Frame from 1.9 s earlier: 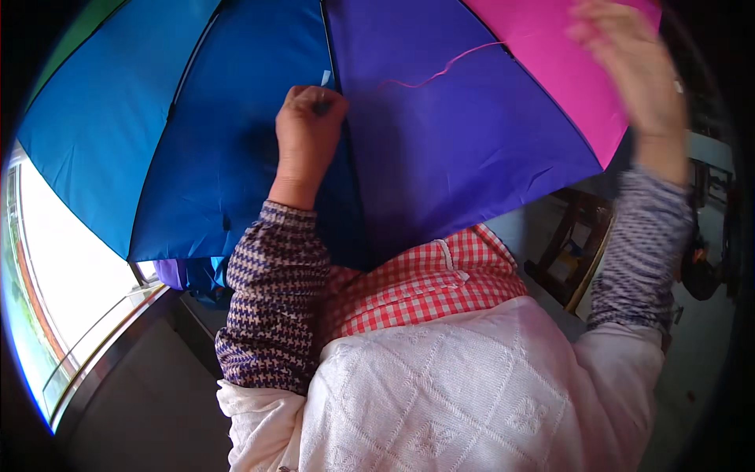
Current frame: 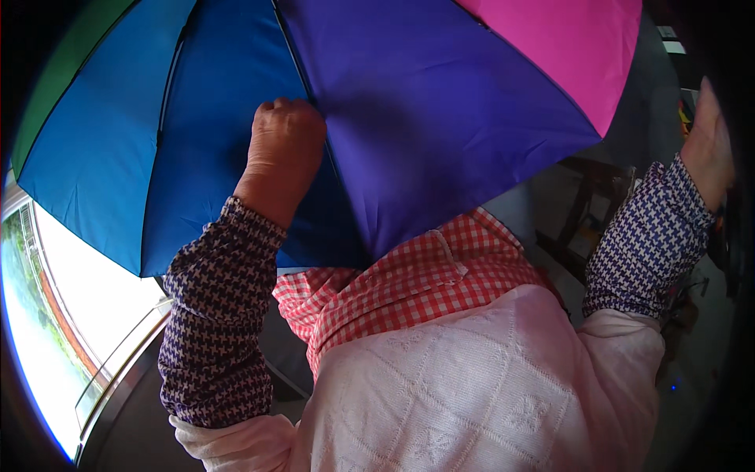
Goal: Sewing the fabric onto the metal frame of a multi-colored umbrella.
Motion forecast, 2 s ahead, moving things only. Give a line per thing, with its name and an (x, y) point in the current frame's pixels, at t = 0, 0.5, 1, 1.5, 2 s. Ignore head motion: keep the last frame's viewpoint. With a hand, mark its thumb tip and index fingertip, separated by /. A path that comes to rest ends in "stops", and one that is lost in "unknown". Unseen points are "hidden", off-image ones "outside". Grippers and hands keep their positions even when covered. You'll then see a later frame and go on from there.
multi-colored umbrella: (324, 112) (307, 55) (289, 38) outside outside
left hand: (306, 125)/(299, 126) (225, 107)/(213, 99) (305, 93)/(289, 96) (287, 115)/(278, 109) (290, 99)/(293, 89)

